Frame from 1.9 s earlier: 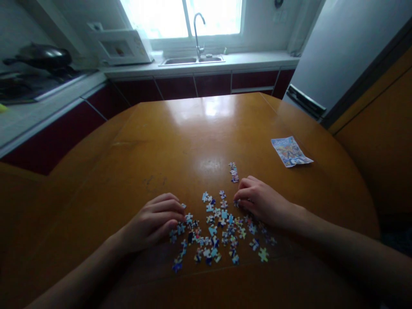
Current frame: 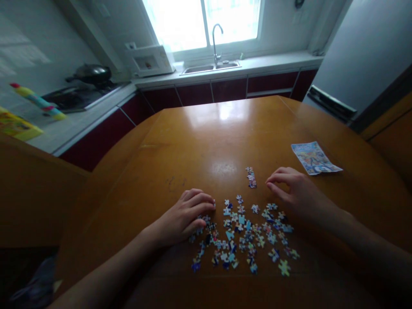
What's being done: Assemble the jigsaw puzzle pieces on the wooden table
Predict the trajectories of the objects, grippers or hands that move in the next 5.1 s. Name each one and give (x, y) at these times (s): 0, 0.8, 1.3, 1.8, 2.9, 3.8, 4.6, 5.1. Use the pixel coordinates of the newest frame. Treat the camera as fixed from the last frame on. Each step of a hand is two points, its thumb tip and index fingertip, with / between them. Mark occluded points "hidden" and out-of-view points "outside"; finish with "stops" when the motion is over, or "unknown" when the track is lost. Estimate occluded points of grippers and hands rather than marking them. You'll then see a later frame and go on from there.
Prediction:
pale blue jigsaw piece: (214, 202) (216, 197) stops
left hand: (207, 225)/(216, 212) (225, 211)/(233, 209) (226, 212)/(229, 211) (227, 215)/(233, 215) (223, 207)/(232, 206) (222, 223)/(235, 226) (227, 230)/(238, 231) (230, 238)/(239, 240)
right hand: (269, 184)/(267, 189) (266, 186)/(265, 192) (265, 186)/(265, 192) (263, 190)/(262, 196) stops

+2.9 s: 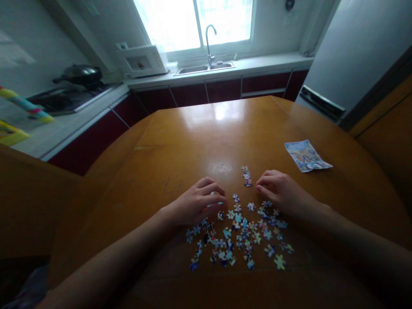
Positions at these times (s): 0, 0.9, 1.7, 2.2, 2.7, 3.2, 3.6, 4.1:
left hand: (219, 206)/(229, 205) (219, 222)/(232, 224) (224, 229)/(234, 229) (227, 237)/(236, 238) (233, 252)/(246, 234) (232, 254)/(245, 226) (230, 250)/(245, 224) (228, 248)/(243, 222)
right hand: (258, 187)/(258, 193) (259, 187)/(258, 192) (259, 187)/(257, 192) (258, 188)/(257, 193) (268, 187)/(265, 191) (271, 193)/(270, 197) (271, 195)/(273, 198) (272, 201)/(272, 199)

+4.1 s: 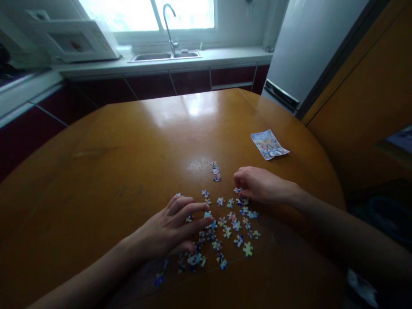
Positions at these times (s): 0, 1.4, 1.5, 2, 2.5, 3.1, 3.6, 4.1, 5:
left hand: (194, 254)/(211, 221) (179, 216)/(197, 202) (179, 217)/(197, 202) (176, 213)/(193, 200) (176, 213)/(192, 201) (174, 206)/(188, 196) (154, 176)/(170, 182) (157, 177)/(173, 186) (159, 178)/(173, 185)
right hand: (241, 194)/(241, 191) (233, 195)/(235, 196) (234, 199)/(235, 199) (236, 187)/(234, 193) (236, 193)/(235, 197) (234, 183)/(238, 186) (237, 174)/(241, 179) (237, 175)/(241, 180) (236, 177)/(240, 181)

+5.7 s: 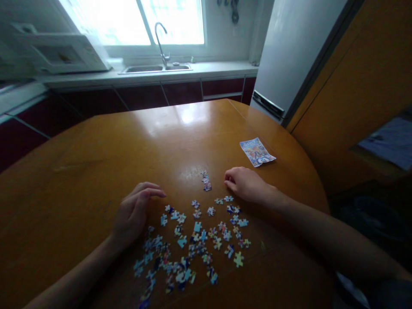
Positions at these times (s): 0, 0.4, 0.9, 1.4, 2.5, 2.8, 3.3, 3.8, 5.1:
small multicolored jigsaw piece: hidden hidden hidden hidden hidden (191, 254) (214, 187) stops
small pastel jigsaw piece: hidden hidden hidden hidden hidden hidden hidden (200, 231) (204, 165)
left hand: (148, 192)/(163, 198) (149, 193)/(164, 200) (152, 193)/(167, 199) (153, 193)/(168, 200) (154, 194)/(171, 200) (154, 195)/(170, 201) (154, 195)/(170, 201) (154, 195)/(170, 201) (193, 182)/(198, 184)
right hand: (227, 183)/(228, 187) (218, 182)/(213, 184) (213, 178)/(207, 175) (212, 179)/(206, 176) (190, 261)/(193, 255) (191, 259)/(193, 254) (214, 185)/(219, 187) (204, 228)/(207, 230) (204, 163)/(205, 161)

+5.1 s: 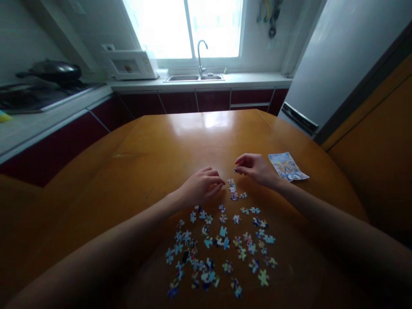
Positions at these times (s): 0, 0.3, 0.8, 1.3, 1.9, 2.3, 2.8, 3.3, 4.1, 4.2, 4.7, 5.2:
small multicolored jigsaw piece: (243, 196) (243, 196) (243, 196) (243, 196) (243, 196) (243, 196) (243, 196) (242, 189) (229, 172) (229, 173) stops
small pastel jigsaw piece: (236, 171) (230, 175) stops
left hand: (223, 185)/(227, 188) (227, 186)/(231, 186) (226, 189)/(234, 186) (227, 190)/(234, 186) (228, 189)/(234, 187) (227, 187)/(234, 183) (228, 191)/(235, 186) stops
right hand: (235, 169)/(235, 167) (231, 172)/(230, 174) (230, 174)/(229, 177) (229, 175)/(226, 171) (236, 175)/(232, 179) (235, 174)/(231, 178) (249, 193)/(246, 193) (245, 190)/(246, 190) (231, 173)/(230, 175) stops

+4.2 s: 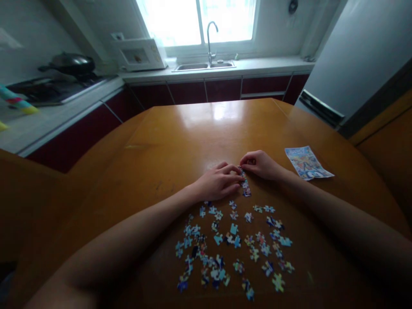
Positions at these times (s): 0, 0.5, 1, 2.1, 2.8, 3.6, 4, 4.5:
left hand: (240, 187)/(247, 182) (241, 188)/(246, 182) (240, 188)/(245, 181) (240, 186)/(245, 180) (238, 180)/(243, 180) (239, 182)/(245, 176) (239, 182)/(245, 176) (237, 177)/(241, 175)

